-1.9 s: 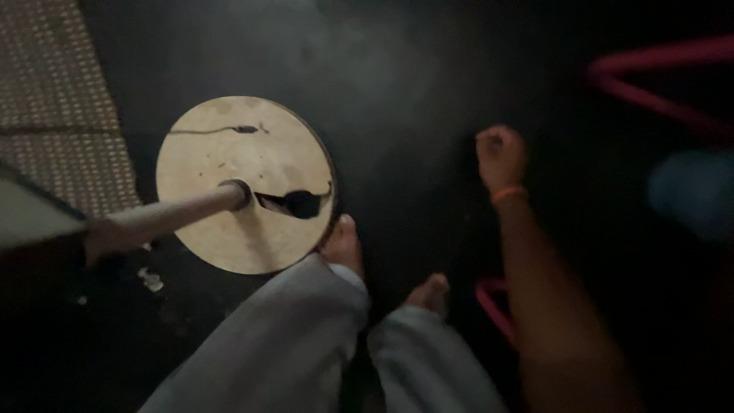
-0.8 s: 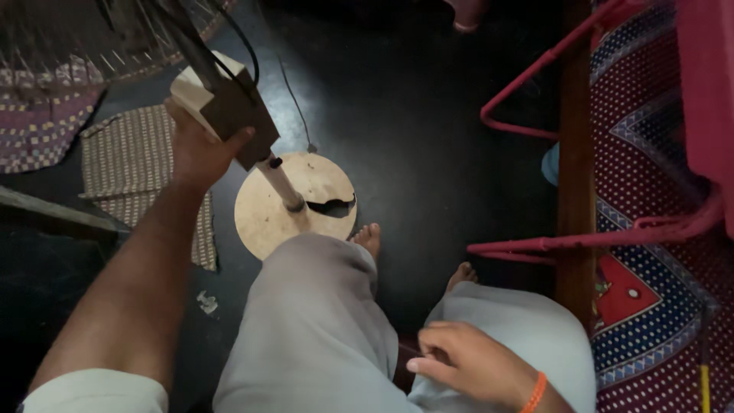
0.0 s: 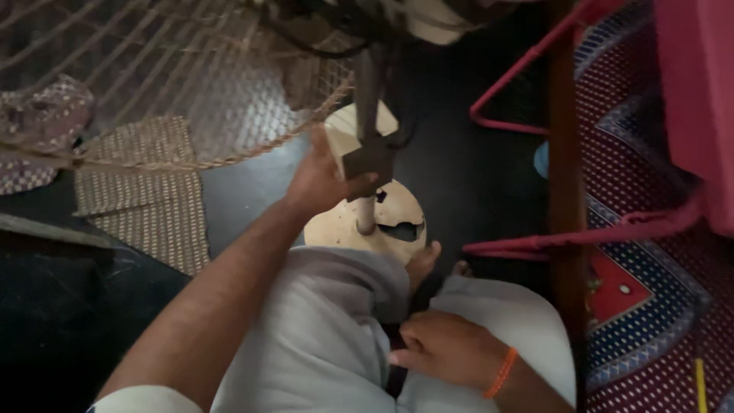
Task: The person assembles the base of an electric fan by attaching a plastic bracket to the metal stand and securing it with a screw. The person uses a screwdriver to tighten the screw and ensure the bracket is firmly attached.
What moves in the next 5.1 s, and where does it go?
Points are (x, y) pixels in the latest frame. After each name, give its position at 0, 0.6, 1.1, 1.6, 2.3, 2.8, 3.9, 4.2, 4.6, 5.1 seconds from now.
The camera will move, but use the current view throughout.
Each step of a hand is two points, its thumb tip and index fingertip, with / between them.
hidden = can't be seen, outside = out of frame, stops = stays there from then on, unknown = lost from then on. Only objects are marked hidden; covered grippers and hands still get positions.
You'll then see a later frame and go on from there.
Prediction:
cream pedestal fan: (362, 128) (420, 128) (420, 126) (421, 137) (408, 152) (407, 150) (393, 152) (396, 151) (391, 152) (386, 151)
dark switch box back plate: (370, 165) (432, 157) (433, 151) (429, 170) (412, 185) (414, 184) (401, 191) (402, 192) (396, 194) (391, 195)
left hand: (371, 183)/(335, 126) (432, 173)/(390, 133) (427, 174)/(382, 142) (419, 189)/(387, 144) (410, 203)/(374, 152) (400, 190)/(374, 150) (389, 174)/(376, 148) (391, 175)/(378, 147) (389, 170)/(378, 147) (389, 166)/(377, 146)
right hand: (394, 359)/(423, 354) (387, 364)/(421, 356) (411, 332)/(406, 326) (415, 312)/(412, 315) (412, 313)/(410, 308) (436, 261)/(432, 254) (412, 176)/(411, 166) (414, 174)/(411, 163) (411, 177)/(408, 165) (400, 176)/(400, 161)

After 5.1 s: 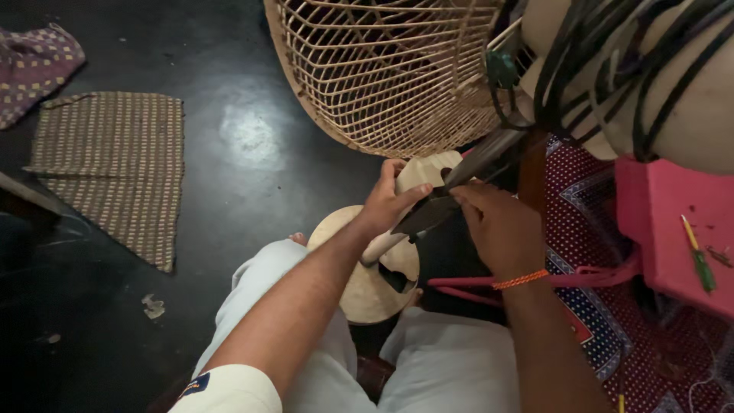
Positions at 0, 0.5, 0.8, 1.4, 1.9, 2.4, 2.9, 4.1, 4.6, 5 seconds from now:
dark switch box back plate: (429, 212) (430, 210) (430, 207) (432, 207) (440, 203) (434, 194) stops
left hand: (428, 188)/(409, 167) (432, 187)/(412, 166) (434, 188)/(412, 164) (435, 187)/(412, 163) (437, 222)/(409, 159) (438, 208)/(402, 155) (444, 207)/(401, 154) (444, 203)/(403, 154) stops
right hand: (457, 198)/(458, 187) (456, 195)/(455, 186) (455, 198)/(451, 188) (460, 209)/(451, 192) (465, 212)/(447, 194) (466, 205)/(447, 184) (458, 211)/(445, 192) stops

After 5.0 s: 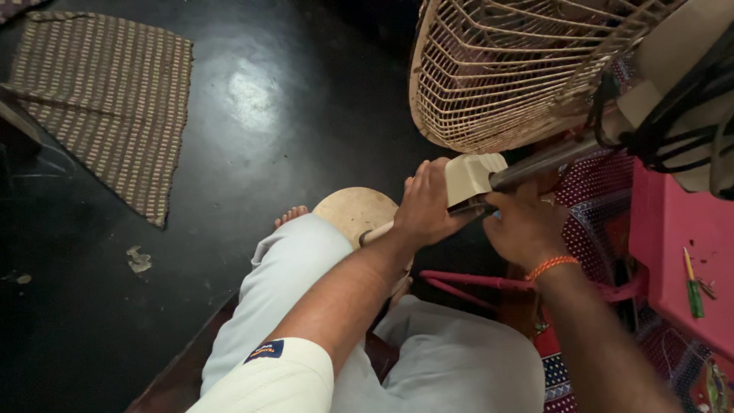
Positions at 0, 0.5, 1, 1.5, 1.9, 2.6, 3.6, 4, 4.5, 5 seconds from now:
cream pedestal fan: (479, 178) (477, 178) (476, 176) (470, 182) (464, 183) (463, 183) (464, 183) (466, 181) (468, 184) (463, 179)
dark switch box back plate: (473, 205) (471, 204) (472, 199) (467, 210) (461, 213) (462, 211) (469, 206) (470, 205) (467, 209) (455, 209)
left hand: (481, 212)/(447, 158) (481, 212)/(447, 159) (477, 207)/(450, 157) (468, 220)/(442, 161) (449, 195)/(438, 166) (449, 199)/(438, 170) (466, 222)/(455, 161) (457, 215)/(454, 156) (468, 215)/(461, 164) (450, 205)/(448, 155)
right hand: (489, 221)/(490, 199) (493, 217)/(491, 200) (506, 233)/(502, 213) (425, 224)/(469, 197) (429, 221)/(479, 206) (426, 223)/(475, 206) (430, 220)/(465, 194) (430, 216)/(468, 189) (427, 210)/(464, 204) (420, 212)/(469, 204)

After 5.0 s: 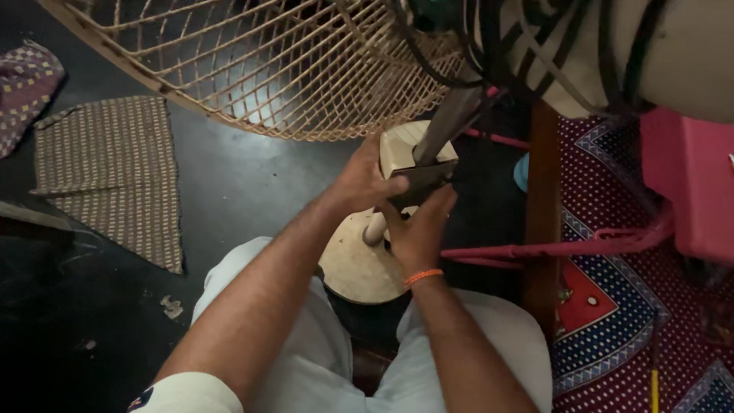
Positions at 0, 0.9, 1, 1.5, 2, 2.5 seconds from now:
left hand: (410, 183)/(395, 124) (411, 172)/(389, 121) (414, 180)/(394, 125) (418, 185)/(412, 131) (416, 186)/(419, 142) (424, 185)/(410, 126)
right hand: (381, 201)/(435, 172) (422, 189)/(433, 169) (425, 184)/(435, 170) stops

